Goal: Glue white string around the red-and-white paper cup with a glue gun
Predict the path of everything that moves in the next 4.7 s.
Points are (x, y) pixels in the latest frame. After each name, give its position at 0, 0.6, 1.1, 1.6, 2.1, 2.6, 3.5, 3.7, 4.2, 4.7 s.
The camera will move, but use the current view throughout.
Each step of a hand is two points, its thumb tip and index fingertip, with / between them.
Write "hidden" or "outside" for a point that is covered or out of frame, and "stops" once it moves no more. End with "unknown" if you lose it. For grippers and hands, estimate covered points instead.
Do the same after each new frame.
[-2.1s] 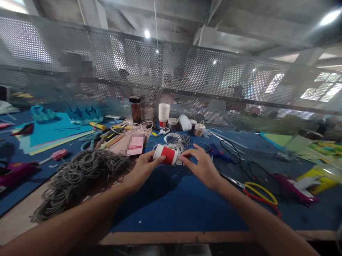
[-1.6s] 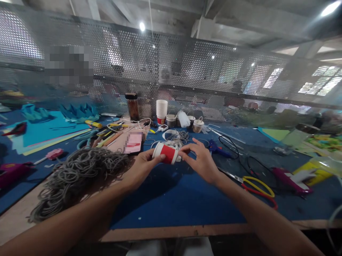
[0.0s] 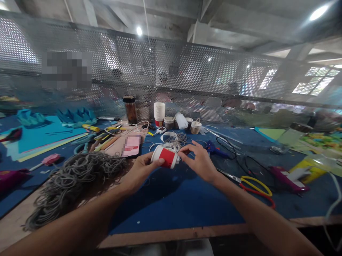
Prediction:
right hand: (179, 153)/(180, 155) (180, 154)/(180, 156) (179, 154)/(180, 156) (181, 155)/(180, 156) (180, 155)/(181, 156) (182, 151)/(181, 154) (179, 158)/(180, 156) (182, 156)/(181, 153) (220, 156)/(218, 151) (217, 152)/(214, 146)

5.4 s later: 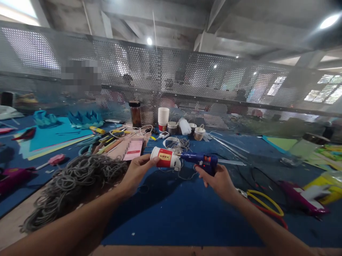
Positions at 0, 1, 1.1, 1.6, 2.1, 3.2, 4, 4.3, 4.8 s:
blue glue gun: (202, 161) (198, 170) (197, 171) (192, 174) (190, 175) (192, 176) (195, 175) (197, 173) (201, 171)
right hand: (196, 168)/(198, 173) (195, 177)/(197, 174) (196, 178)/(197, 176) (198, 179)/(197, 178) (200, 180)/(197, 179) (200, 178)/(198, 178) (201, 178)/(199, 177) (200, 176)/(199, 176) (200, 173)/(200, 173)

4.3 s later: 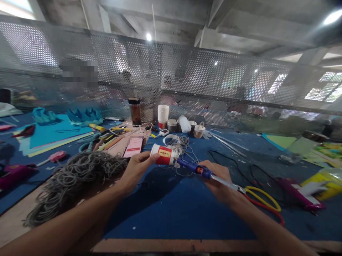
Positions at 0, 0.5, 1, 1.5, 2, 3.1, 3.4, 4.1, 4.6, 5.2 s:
blue glue gun: (196, 168) (197, 165) (198, 165) (197, 166) (195, 169) (193, 172) (192, 172) (211, 149) (216, 145) (213, 154)
right hand: (199, 173)/(198, 173) (199, 170)/(200, 170) (199, 169)/(200, 170) (199, 171)/(200, 171) (199, 173)/(199, 173) (197, 176)/(197, 174) (196, 176)/(197, 175) (203, 155)/(203, 162) (218, 151)/(220, 144) (218, 159)/(218, 153)

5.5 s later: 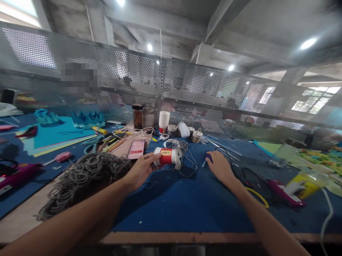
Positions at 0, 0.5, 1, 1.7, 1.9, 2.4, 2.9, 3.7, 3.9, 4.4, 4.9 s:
white string: (183, 151) (180, 150) (179, 146) stops
right hand: (207, 159)/(206, 155) (177, 164)/(177, 165) (178, 155)/(178, 156) (176, 154)/(177, 155) (176, 154)/(177, 154) (176, 153)/(178, 153) stops

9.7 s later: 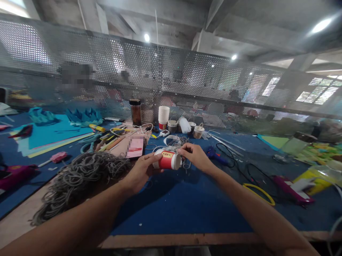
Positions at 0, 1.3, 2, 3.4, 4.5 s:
red-and-white paper cup: (167, 160) (166, 161) (164, 158) (167, 164) (159, 155)
left hand: (163, 154)/(167, 155) (169, 158)/(173, 156) (170, 162)/(170, 158) (172, 169)/(171, 165) (160, 152)/(162, 150)
right hand: (178, 150)/(180, 155) (178, 156)/(175, 152) (180, 156)/(179, 150) (180, 160)/(179, 160) (176, 175)/(177, 176)

